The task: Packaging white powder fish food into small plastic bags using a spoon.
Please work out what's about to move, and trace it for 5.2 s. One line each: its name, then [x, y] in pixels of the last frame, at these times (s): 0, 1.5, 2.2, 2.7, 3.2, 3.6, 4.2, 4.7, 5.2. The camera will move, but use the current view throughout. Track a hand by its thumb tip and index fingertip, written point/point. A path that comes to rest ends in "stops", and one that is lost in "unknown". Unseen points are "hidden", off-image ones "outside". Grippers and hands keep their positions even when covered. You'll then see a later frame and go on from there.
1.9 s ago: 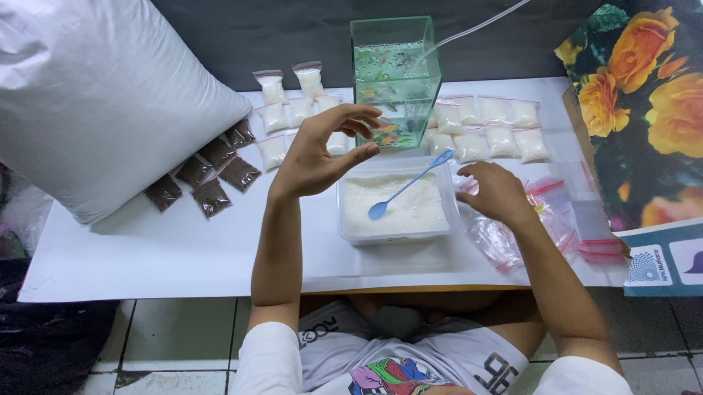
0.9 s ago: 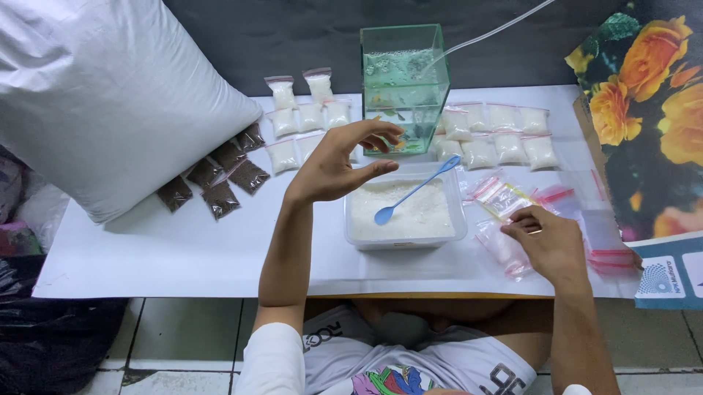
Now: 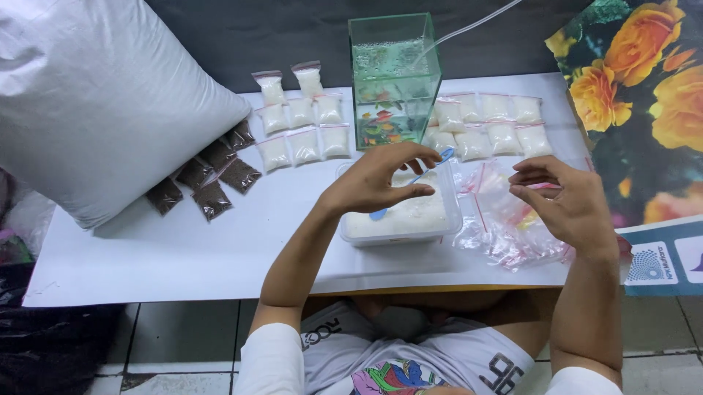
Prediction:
small clear zip bag with red seal: [497, 192] [383, 129] [393, 137] [397, 124] [401, 128] [405, 127] [409, 120] [406, 123] [403, 122]
left hand: [432, 193]/[439, 161] [355, 144]/[372, 119] [387, 152]/[386, 149] [414, 164]/[405, 138] [405, 154]/[402, 133] [400, 141]/[405, 127] [405, 147]/[408, 129] [399, 140]/[404, 126] [397, 144]/[398, 122]
right hand: [511, 188]/[516, 169] [473, 226]/[469, 210] [404, 140]/[411, 130] [409, 139]/[414, 108] [399, 139]/[412, 117] [400, 134]/[414, 114] [403, 139]/[409, 122] [402, 135]/[406, 119] [409, 125]/[411, 112]

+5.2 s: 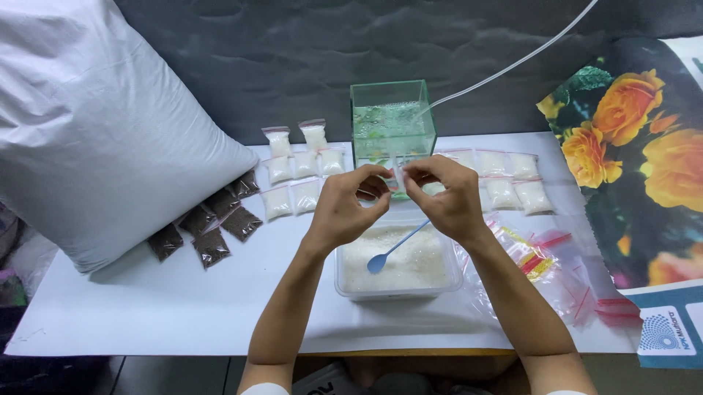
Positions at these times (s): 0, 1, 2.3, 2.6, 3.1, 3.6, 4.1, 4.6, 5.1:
blue plastic spoon: [405, 239] [405, 239] [408, 238] [389, 232] [379, 214] [392, 234] [411, 214] [417, 177] [440, 177]
small clear zip bag with red seal: [397, 178] [387, 192] [368, 204] [359, 203] [354, 202] [356, 205] [358, 211] stops
left hand: [390, 199]/[392, 178] [407, 218]/[407, 170] [385, 220]/[379, 184] [380, 214]/[368, 179] [375, 210]/[358, 177] [376, 214]/[362, 178] [383, 221]/[372, 182] [386, 230]/[377, 186] [383, 224]/[373, 186]
right hand: [403, 181]/[404, 169] [395, 198]/[409, 185] [446, 209]/[447, 196] [401, 218]/[399, 206] [388, 205]/[385, 206] [390, 208]/[391, 214] [415, 180]/[411, 176] [442, 148]/[440, 144] [459, 142]/[453, 147]

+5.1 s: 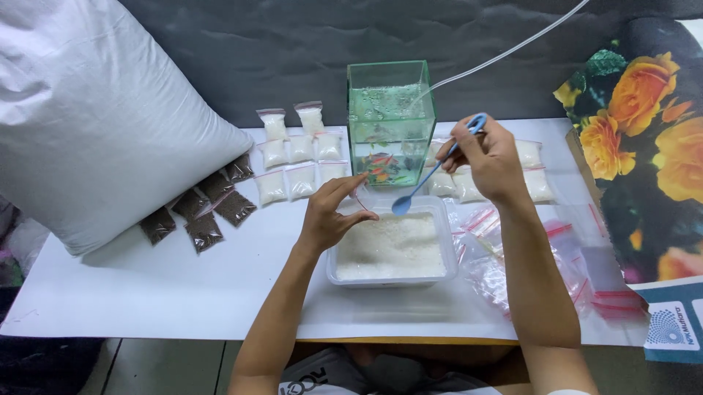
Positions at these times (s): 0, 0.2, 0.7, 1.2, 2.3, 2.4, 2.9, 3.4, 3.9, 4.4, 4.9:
blue plastic spoon: [437, 165] [395, 196] [397, 216] [427, 185] [398, 191] [387, 201] [402, 217] [424, 187] [416, 176] [413, 189] [388, 214]
small clear zip bag with red seal: [354, 200] [355, 199] [356, 201] [357, 205] [322, 180] [327, 182] [355, 208] [357, 215] [353, 212] [341, 198] [339, 197]
left hand: [378, 212]/[367, 173] [378, 211]/[367, 172] [378, 213]/[369, 174] [381, 221]/[375, 179] [313, 178]/[326, 151] [325, 185]/[333, 153] [380, 223]/[370, 175] [383, 230]/[378, 185] [381, 226]/[373, 180] [353, 206]/[354, 173] [358, 202]/[351, 170]
right hand: [459, 127]/[453, 133] [404, 163]/[399, 179] [394, 181]/[397, 199] [439, 137]/[436, 153] [410, 167]/[409, 174] [393, 181]/[394, 189] [397, 184]/[399, 197] [434, 141]/[433, 154] [446, 145]/[440, 156] [419, 169]/[420, 174] [387, 193]/[385, 204]

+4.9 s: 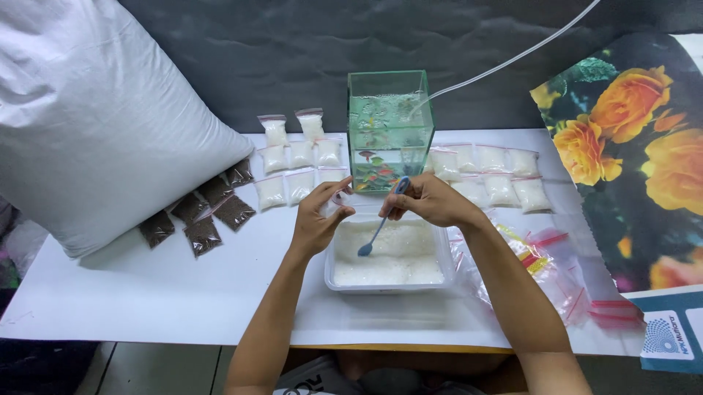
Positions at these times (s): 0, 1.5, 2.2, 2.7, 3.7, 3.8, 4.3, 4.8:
blue plastic spoon: [384, 218] [404, 179] [393, 229] [388, 222] [405, 174] [415, 166] [408, 210] [386, 220]
small clear zip bag with red seal: [337, 201] [352, 217] [351, 215] [347, 214] stops
left hand: [355, 206]/[349, 174] [373, 233]/[368, 189] [372, 231]/[366, 186] [370, 225]/[362, 184] [368, 223]/[358, 184] [368, 221]/[357, 181] [371, 221]/[358, 181] [364, 228]/[360, 186]
right hand: [384, 198]/[382, 209] [419, 152]/[415, 155] [381, 190]/[386, 211] [385, 178]/[388, 196] [444, 143]/[425, 160] [464, 130]/[439, 151] [403, 167]/[405, 194] [383, 181]/[387, 202]

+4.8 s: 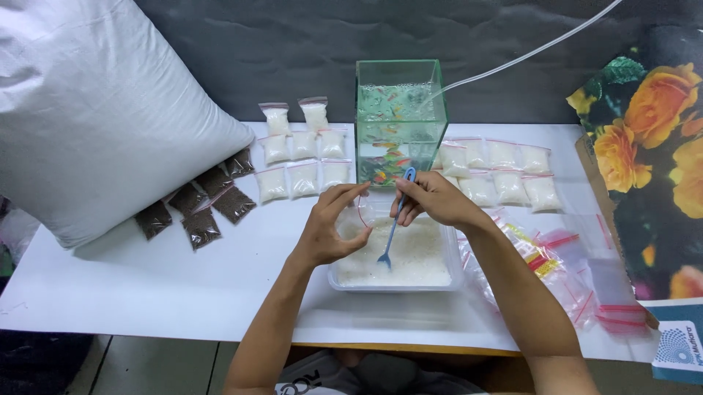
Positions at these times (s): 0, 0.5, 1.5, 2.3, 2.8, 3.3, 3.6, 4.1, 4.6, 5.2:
blue plastic spoon: [395, 221] [415, 202] [429, 163] [387, 203] [389, 226] [376, 230] [401, 226] [412, 222] [431, 193] [416, 217]
small clear zip bag with red seal: [351, 216] [349, 217] [347, 205] [341, 200] [345, 202] stops
left hand: [373, 229]/[370, 184] [367, 227]/[365, 182] [369, 208]/[362, 178] [352, 211]/[349, 169] [358, 222]/[351, 172] [369, 224]/[352, 171] [372, 223]/[353, 172] [367, 216]/[352, 172] stops
right hand: [394, 179]/[396, 201] [426, 154]/[424, 172] [479, 135]/[456, 151] [395, 180]/[392, 186] [388, 194]/[385, 214] [384, 203]/[380, 208] [402, 198]/[397, 198] [422, 199]/[414, 195] [437, 185]/[432, 178] [417, 185]/[412, 193]

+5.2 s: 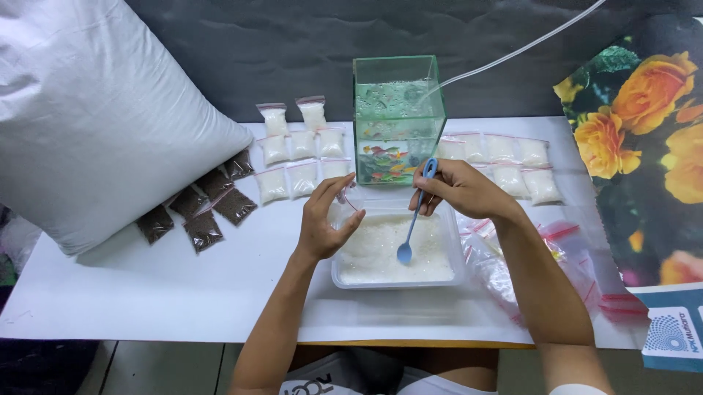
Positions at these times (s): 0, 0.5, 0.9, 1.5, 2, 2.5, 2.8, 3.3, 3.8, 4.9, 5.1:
blue plastic spoon: [416, 213] [405, 215] [391, 223] [423, 180] [408, 188] [418, 192] [407, 207] [404, 214] [400, 221] [413, 182] [436, 172]
small clear zip bag with red seal: [344, 204] [340, 207] [340, 206] [348, 220] [352, 219] [340, 207] [339, 207] [342, 212] stops
left hand: [365, 212]/[353, 173] [361, 210]/[352, 173] [361, 208]/[352, 169] [372, 229]/[367, 187] [375, 224]/[371, 186] [356, 210]/[352, 178] [359, 210]/[355, 178] [366, 217]/[357, 178] [368, 218]/[353, 173] [372, 224]/[361, 187] [372, 224]/[362, 187]
right hand: [417, 181]/[412, 189] [403, 179]/[401, 202] [393, 189]/[389, 207] [451, 137]/[441, 153] [436, 167]/[426, 181] [424, 162]/[418, 179] [406, 181]/[402, 202] [406, 174]/[404, 194] [399, 191]/[398, 208] [441, 159]/[427, 174] [470, 140]/[451, 160]

